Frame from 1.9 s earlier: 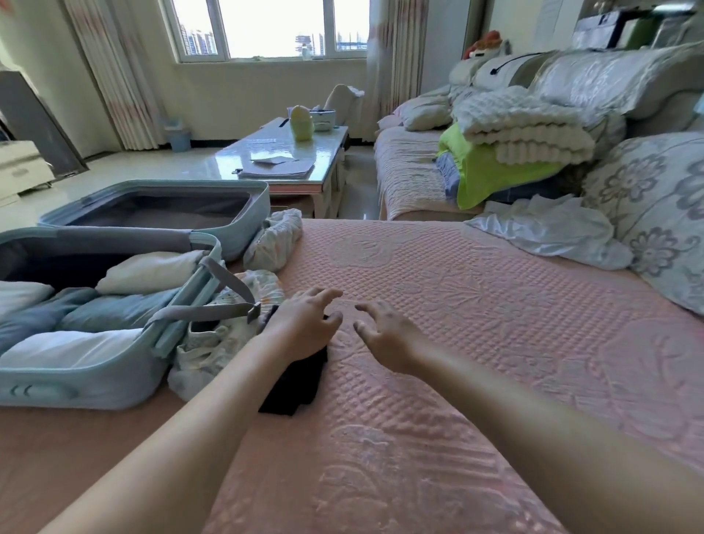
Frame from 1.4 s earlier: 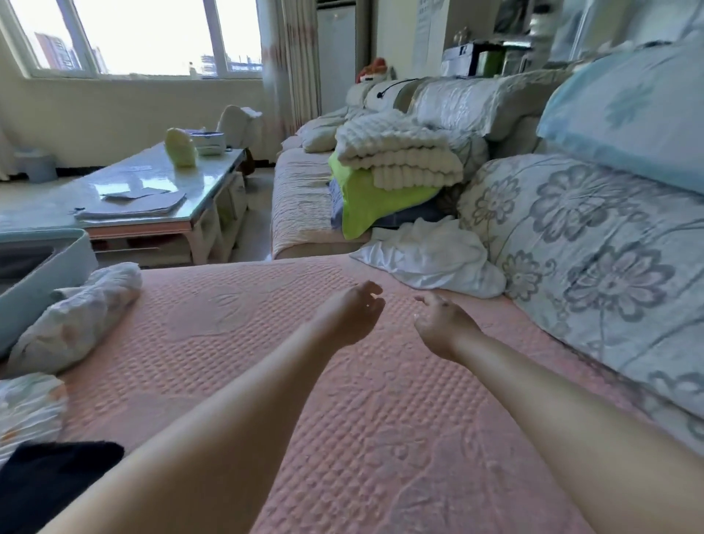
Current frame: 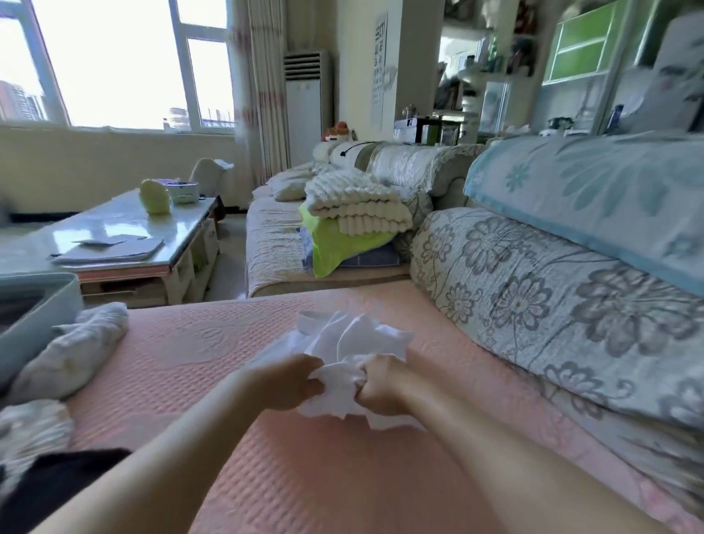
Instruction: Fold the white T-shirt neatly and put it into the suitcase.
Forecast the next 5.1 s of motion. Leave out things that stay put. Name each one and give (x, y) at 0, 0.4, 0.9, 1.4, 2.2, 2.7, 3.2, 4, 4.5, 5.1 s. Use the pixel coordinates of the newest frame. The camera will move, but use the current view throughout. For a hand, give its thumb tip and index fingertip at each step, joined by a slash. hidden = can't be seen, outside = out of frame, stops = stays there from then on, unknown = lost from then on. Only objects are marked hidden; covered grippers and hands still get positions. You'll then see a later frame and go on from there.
white T-shirt: (343, 358) (298, 430) (328, 471) (313, 483) (295, 487) (245, 494) (277, 470) (258, 451) (261, 444) (255, 437)
left hand: (321, 385)/(322, 389) (229, 498)/(238, 504) (301, 406)/(318, 374) (232, 408)/(236, 419) (246, 428)/(266, 397) (192, 394)/(168, 410) (265, 392)/(274, 369) (259, 367)/(271, 344) (238, 364)/(215, 351) (256, 345)/(243, 369)
right hand: (358, 385)/(360, 394) (310, 436)/(308, 448) (353, 400)/(354, 401) (303, 399)/(305, 405) (307, 398)/(294, 382) (325, 408)/(307, 366) (325, 371)/(314, 371) (289, 361)/(297, 356) (313, 364)/(321, 364) (294, 366)/(293, 370)

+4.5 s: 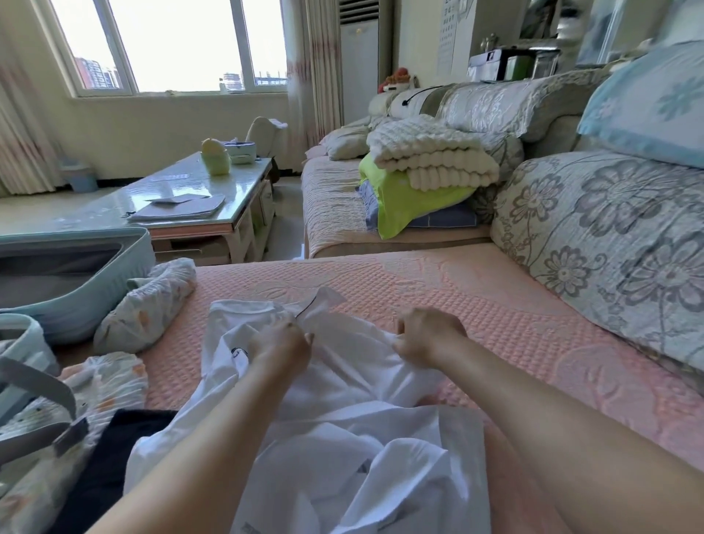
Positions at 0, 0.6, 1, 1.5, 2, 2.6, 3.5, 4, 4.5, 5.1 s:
white T-shirt: (336, 418) (328, 409) (347, 395) (398, 381) (377, 408) (388, 456) (404, 437) (410, 413) outside outside
left hand: (308, 329)/(283, 314) (327, 309)/(314, 335) (322, 284)/(333, 287) (379, 304)/(390, 275) (403, 360)/(388, 358) (328, 419)/(323, 449) (303, 434)/(349, 406) (371, 440)/(383, 440) (202, 524)/(198, 533) outside
right hand: (394, 335)/(401, 335) (369, 336)/(368, 339) (383, 325)/(384, 314) (434, 308)/(425, 287) (418, 339)/(400, 330) (468, 378)/(478, 408) (491, 406)/(473, 362) (502, 462)/(459, 373) outside outside/(527, 496)

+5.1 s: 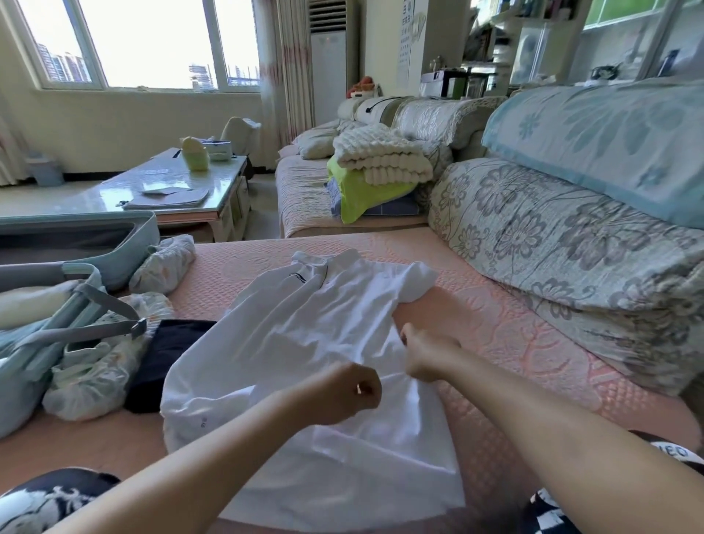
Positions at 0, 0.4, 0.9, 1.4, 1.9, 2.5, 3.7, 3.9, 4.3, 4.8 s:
white T-shirt: (319, 369) (341, 365) (333, 376) (316, 355) (328, 343) (325, 329) (309, 329) (298, 315) (303, 318) (328, 311)
left hand: (369, 401)/(376, 405) (297, 436)/(324, 388) (293, 445)/(310, 450) (261, 313)/(252, 289) (287, 319)/(294, 324) (302, 281)/(298, 286) (239, 285)/(243, 285) (208, 249)/(213, 255) (228, 258)/(237, 247) (335, 268)/(334, 259)
right hand: (405, 362)/(407, 341) (358, 405)/(369, 387) unknown

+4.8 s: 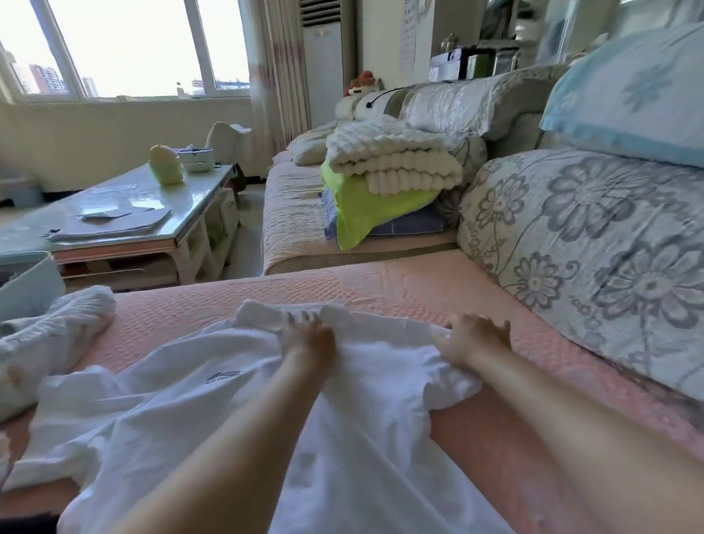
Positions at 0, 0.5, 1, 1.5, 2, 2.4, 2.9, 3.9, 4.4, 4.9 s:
white T-shirt: (313, 418) (342, 412) (354, 424) (328, 469) outside outside outside outside outside outside
left hand: (324, 340)/(323, 320) (372, 313)/(376, 303) (399, 335)/(388, 306) (437, 454)/(432, 395) outside unknown
right hand: (437, 330)/(450, 334) (446, 318)/(444, 326) (434, 344)/(421, 322) (486, 425)/(473, 394) outside unknown

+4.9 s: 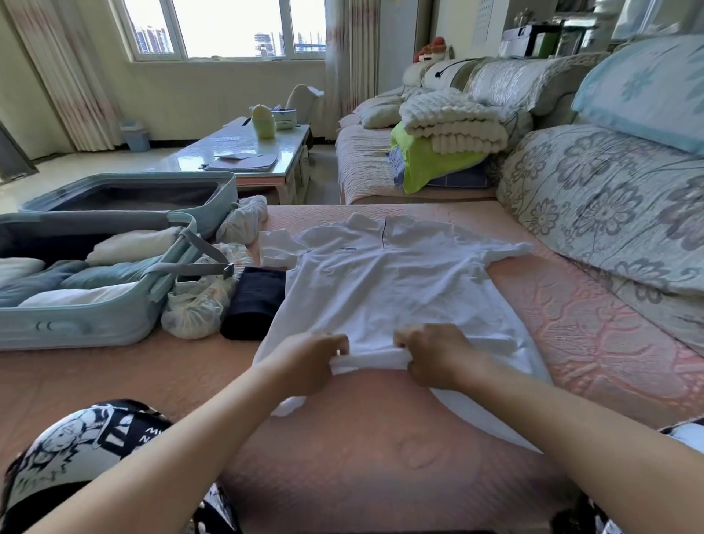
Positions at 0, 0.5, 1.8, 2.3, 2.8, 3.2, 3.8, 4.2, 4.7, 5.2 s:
white T-shirt: (396, 303) (394, 276) (399, 274) (395, 297) (391, 303) (393, 305) (393, 299) (400, 289) (387, 270) (394, 272)
left hand: (328, 360)/(346, 351) (331, 246)/(338, 249) (345, 308)/(348, 315) (342, 287)/(355, 281) (325, 251)/(330, 243) (345, 262)/(341, 256) (369, 251)/(369, 242) (395, 257)/(395, 239) (449, 320)/(450, 283) (451, 330)/(463, 302)
right hand: (407, 357)/(398, 347) (443, 257)/(446, 261) (452, 299)/(444, 308) (421, 290)/(402, 279) (449, 256)/(438, 244) (437, 262)/(438, 261) (426, 252)/(422, 242) (455, 262)/(455, 248) (495, 286)/(499, 286) (501, 280)/(501, 300)

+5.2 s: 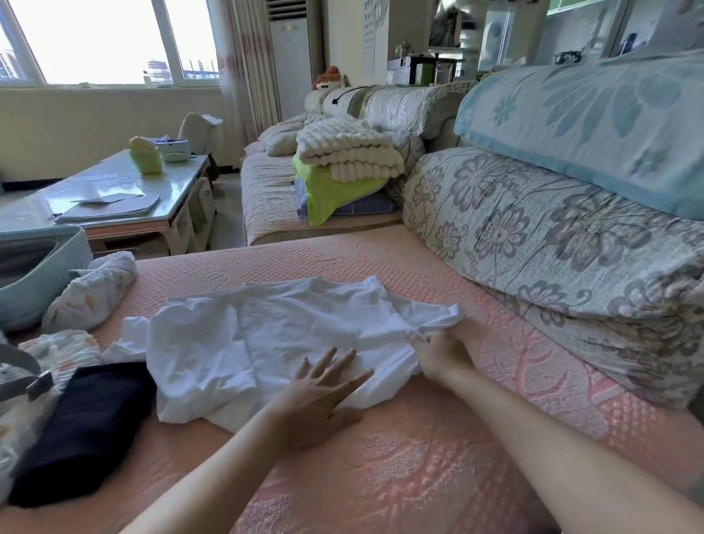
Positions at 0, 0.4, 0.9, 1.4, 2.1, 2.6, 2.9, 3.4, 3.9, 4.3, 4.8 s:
white T-shirt: (286, 341) (293, 345) (300, 345) (294, 343) (318, 337) (328, 325) (323, 326) (341, 322) (319, 326) (318, 333) (323, 341)
left hand: (362, 409)/(372, 367) (390, 393)/(388, 379) (432, 356)/(429, 361) (424, 322)/(411, 296) (398, 285)/(399, 285) (417, 296)/(419, 274) (409, 335)/(402, 311) (289, 383)/(285, 357) (183, 338)/(187, 346) (185, 383)/(198, 360) (189, 416)/(180, 376)
right hand: (411, 329)/(415, 351) (433, 331)/(442, 348) (444, 289)/(442, 293) (447, 299)/(455, 304) (464, 284)/(469, 286) (432, 289)/(426, 275) (427, 337)/(423, 310) (320, 373)/(309, 341) (255, 365)/(257, 356) (284, 405)/(255, 384) (246, 396)/(239, 388)

